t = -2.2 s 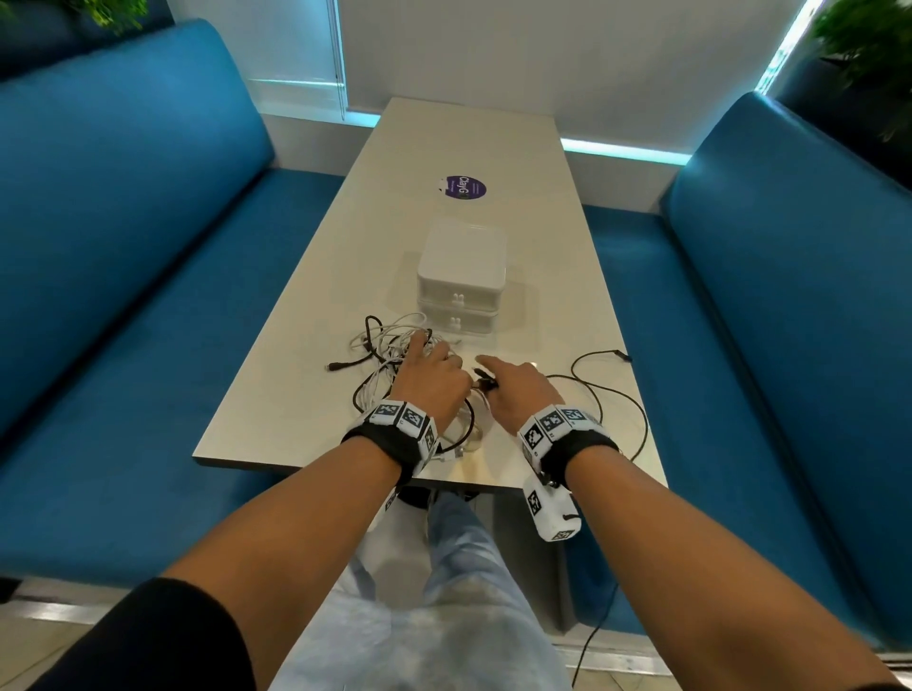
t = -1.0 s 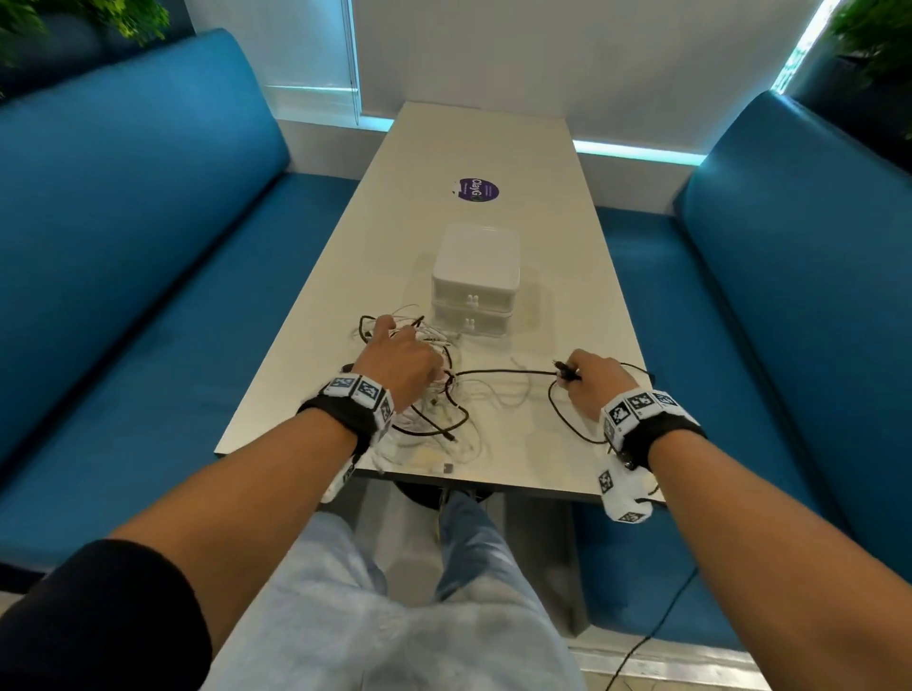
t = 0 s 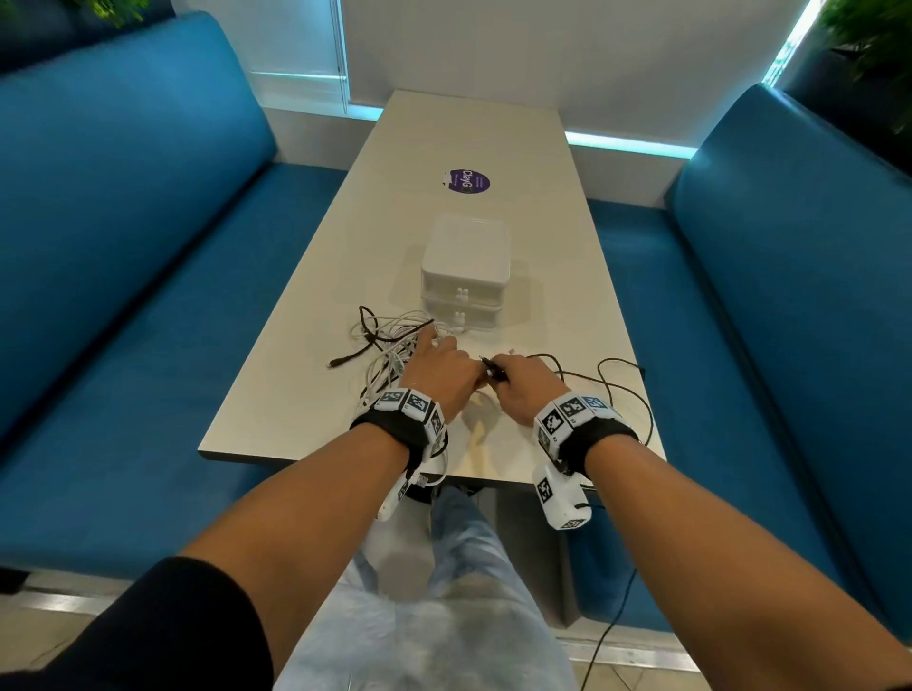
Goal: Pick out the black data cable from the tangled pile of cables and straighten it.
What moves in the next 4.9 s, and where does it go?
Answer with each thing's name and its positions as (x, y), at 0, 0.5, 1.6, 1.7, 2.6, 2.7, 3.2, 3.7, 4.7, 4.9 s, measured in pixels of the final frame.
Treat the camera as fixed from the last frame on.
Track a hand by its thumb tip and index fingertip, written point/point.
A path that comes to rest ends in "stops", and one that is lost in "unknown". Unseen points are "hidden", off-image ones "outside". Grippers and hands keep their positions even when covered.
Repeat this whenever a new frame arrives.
black data cable: (496, 370) (524, 365) (547, 345) (567, 321) (541, 327) (542, 328) (537, 329) (535, 355) (527, 353) (554, 346)
left hand: (482, 373)/(470, 379) (442, 382)/(439, 389) (444, 380)/(444, 386) (445, 378)/(447, 384) (475, 377)/(448, 360) (473, 373)/(456, 367) (456, 371)/(448, 375) (451, 371)/(443, 378) (446, 373)/(438, 381) (440, 377)/(438, 387)
right hand: (497, 380)/(490, 381) (556, 362)/(559, 365) (515, 358)/(514, 346) (494, 367)/(488, 346) (508, 362)/(505, 365) (504, 357)/(503, 359) (518, 359)/(520, 363) (565, 364)/(562, 364) (529, 359)/(527, 368) (503, 371)/(496, 356)

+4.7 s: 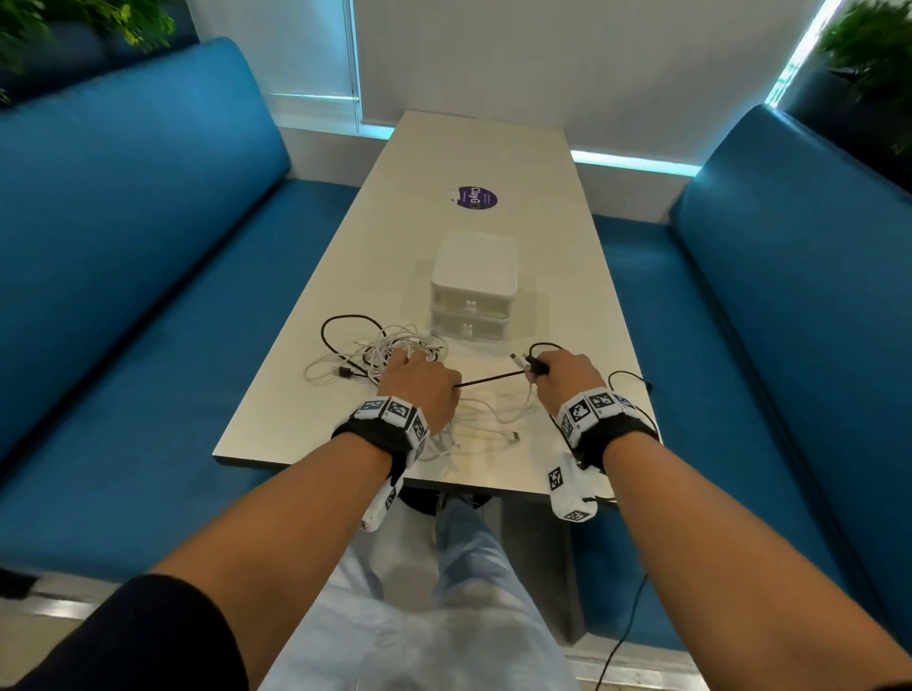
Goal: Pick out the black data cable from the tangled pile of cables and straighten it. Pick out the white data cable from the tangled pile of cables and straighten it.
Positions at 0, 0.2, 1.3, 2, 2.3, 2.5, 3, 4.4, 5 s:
black data cable: (533, 365) (560, 358) (566, 371) (568, 367) (568, 366) (563, 348) (590, 387) (588, 388) (573, 385)
tangled pile of cables: (388, 353) (392, 352) (389, 357) (388, 359) (387, 358) (388, 356) (390, 356) (383, 353) (355, 350)
left hand: (454, 383)/(446, 392) (448, 388)/(446, 397) (453, 387)/(439, 401) (454, 386)/(441, 398) (457, 389)/(444, 395) (448, 386)/(439, 392) (440, 391)/(438, 400) (425, 391)/(424, 401) (401, 383)/(391, 390)
right hand: (535, 370)/(533, 379) (510, 382)/(503, 367) (477, 390)/(465, 389) (489, 390)/(483, 393) (489, 382)/(492, 388) (519, 370)/(524, 375) (488, 383)/(486, 371) (458, 391)/(457, 401) (591, 397)/(590, 398)

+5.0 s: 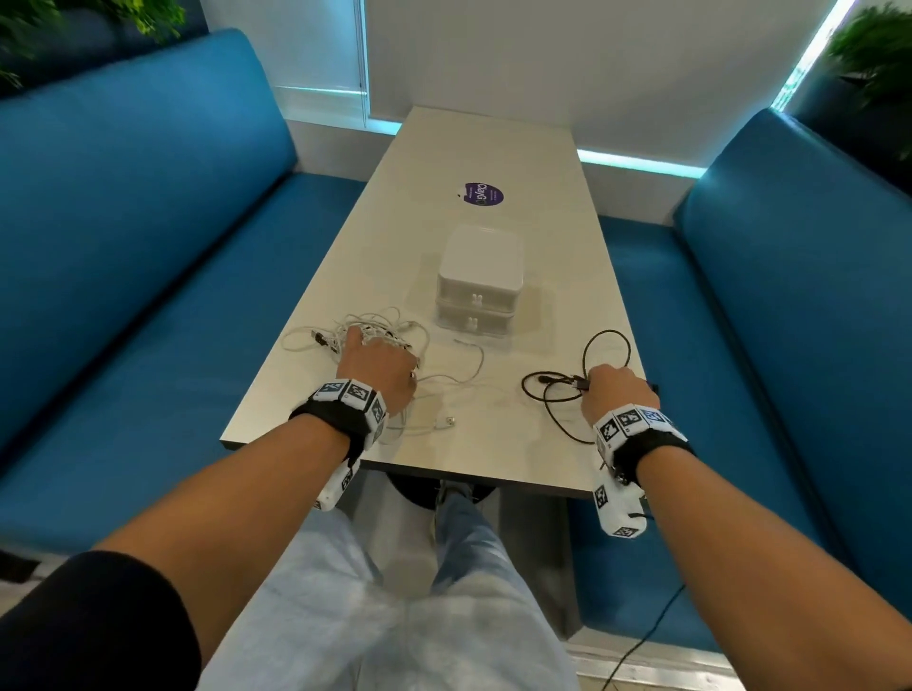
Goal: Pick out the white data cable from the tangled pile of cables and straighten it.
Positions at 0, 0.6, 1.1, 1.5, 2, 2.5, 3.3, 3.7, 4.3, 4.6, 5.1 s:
black data cable: (577, 379) (611, 385) (607, 387) (608, 387) (611, 380) (606, 384) (606, 384) (644, 383) (630, 383) (625, 387) (643, 385)
white data cable: (463, 373) (472, 357) (487, 371) (495, 393) (493, 399) (477, 395) (471, 399) (492, 385) (475, 364) (507, 347) (510, 396)
tangled pile of cables: (363, 339) (373, 350) (373, 350) (373, 350) (372, 348) (383, 358) (386, 358) (366, 363) stops
left hand: (407, 373)/(397, 380) (465, 382)/(461, 371) (445, 397)/(456, 398) (466, 398)/(479, 406) (425, 384)/(444, 394) (462, 395)/(457, 406) (454, 384)/(457, 393) (431, 384)/(440, 393) (436, 398)/(444, 404) (448, 388)/(457, 397) (450, 391)/(446, 395)
right hand: (595, 391)/(593, 392) (529, 385)/(520, 394) (521, 390)/(513, 398) (507, 374)/(494, 387) (534, 383)/(541, 396) (480, 381)/(486, 397) (487, 391)/(483, 399) (550, 381)/(550, 382) (509, 366)/(490, 338) (488, 394)/(480, 397) (561, 394)/(557, 393)

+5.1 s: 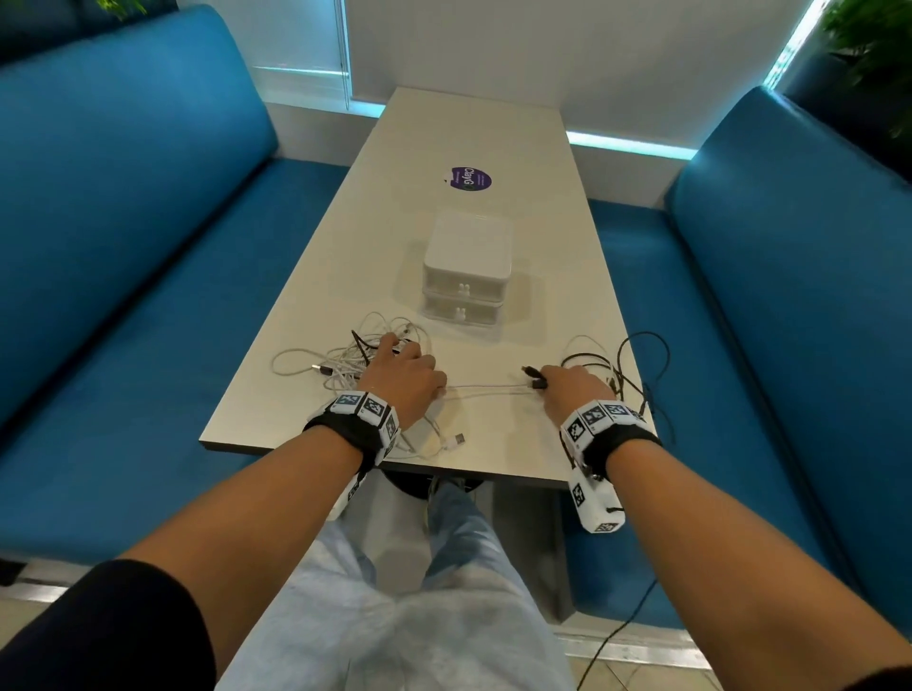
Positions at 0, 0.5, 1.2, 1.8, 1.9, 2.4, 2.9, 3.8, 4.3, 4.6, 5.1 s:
black data cable: (634, 373) (618, 384) (633, 378) (626, 374) (629, 377) (632, 384) (624, 383) (651, 350) (625, 375) (632, 388) (637, 401)
white data cable: (499, 388) (525, 353) (478, 375) (486, 388) (495, 384) (545, 356) (543, 363) (634, 360) (610, 367) (568, 370) (557, 380)
tangled pile of cables: (356, 359) (365, 360) (361, 362) (360, 365) (355, 363) (354, 363) (362, 367) (335, 367) (339, 360) (334, 355) (348, 358)
left hand: (437, 384)/(434, 387) (451, 381)/(444, 381) (430, 384)/(434, 388) (436, 382)/(434, 382) (429, 381)/(431, 385) (439, 376)/(436, 379) (448, 375)/(446, 380) (421, 362)/(418, 364) (412, 362)/(429, 360) (426, 364)/(428, 363) (390, 408)/(384, 414)
right hand: (551, 385)/(547, 383) (472, 386)/(469, 390) (511, 370)/(504, 364) (518, 385)/(520, 387) (545, 384)/(546, 386) (496, 360)/(490, 351) (475, 379)/(466, 376) (577, 378)/(573, 378) (537, 378)/(536, 375) (500, 380)/(499, 388) (486, 401)/(482, 411)

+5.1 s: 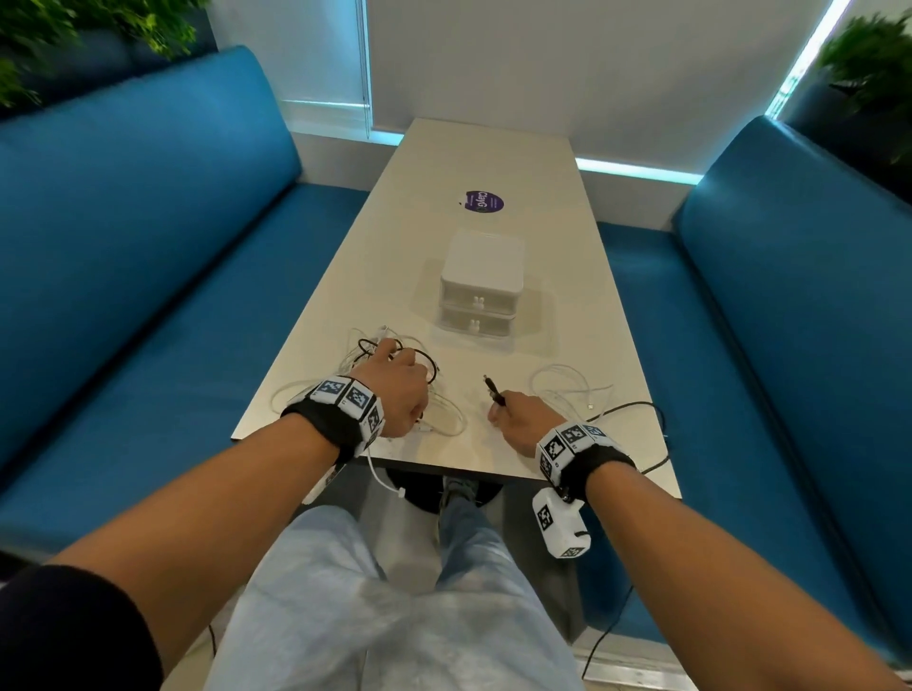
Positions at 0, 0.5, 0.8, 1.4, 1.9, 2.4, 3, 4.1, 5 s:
white data cable: (567, 388) (569, 390) (571, 390) (565, 390) (572, 392) (621, 389) (573, 378) (657, 394) (615, 367)
white data cable: hidden hidden hidden (473, 388) (482, 401) (511, 396) (478, 405) (503, 396) (507, 396)
left hand: (409, 411)/(403, 417) (416, 415)/(416, 418) (418, 405)/(421, 402) (469, 387)/(468, 383) (474, 397)/(472, 412) (460, 388)/(465, 395) (468, 402)/(457, 405) (461, 389)/(456, 394) (452, 386)/(445, 396)
right hand: (500, 407)/(495, 417) (504, 403)/(499, 417) (497, 400)/(490, 419) (485, 373)/(479, 387) (499, 385)/(496, 398) (558, 386)/(559, 386) (498, 403)/(501, 402) (551, 393)/(548, 387) (569, 396)/(567, 397)

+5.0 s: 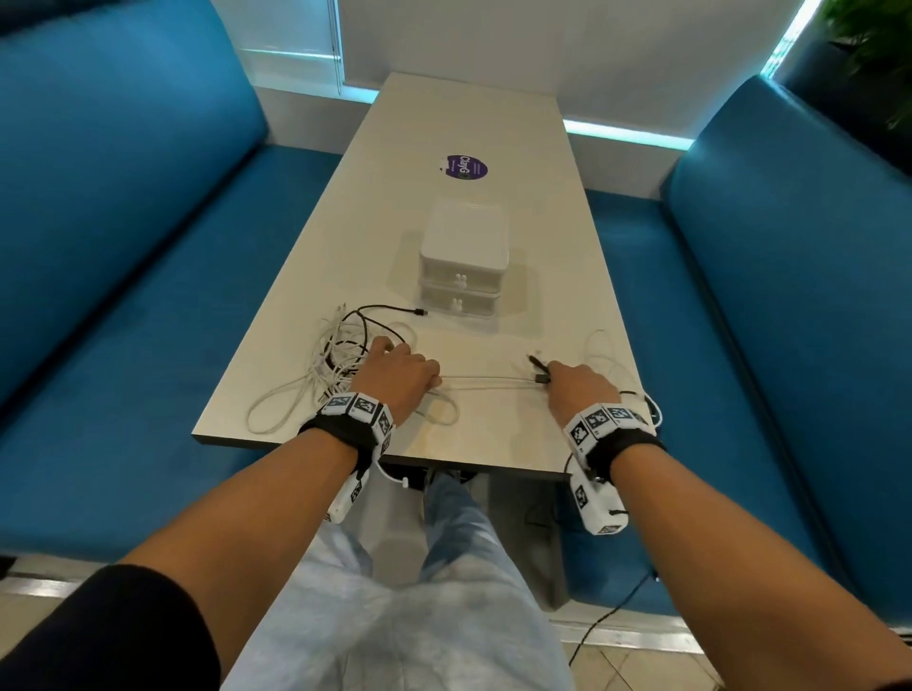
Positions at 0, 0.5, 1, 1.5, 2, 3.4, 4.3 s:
black data cable: (641, 398) (639, 399) (635, 389) (636, 397) (553, 371) (640, 396) (562, 340)
white data cable: (604, 349) (591, 366) (669, 396) (575, 369) (685, 414) (654, 399) (692, 432)
white data cable: (492, 380) (467, 380) (498, 384) (525, 358) (501, 383) (583, 363) (661, 384)
tangled pile of cables: (342, 359) (350, 360) (349, 361) (357, 361) (347, 360) (373, 358) (350, 354)
left hand: (433, 371)/(426, 381) (442, 380)/(441, 386) (436, 377)/(432, 387) (436, 381)/(446, 386) (429, 371)/(428, 383) (458, 379)/(452, 385) (443, 366)/(442, 364)
right hand: (557, 380)/(554, 380) (490, 374)/(483, 363) (565, 379)/(559, 380) (475, 387)/(469, 386) (571, 381)/(566, 379) (535, 381)/(531, 379) (573, 359)/(571, 351)

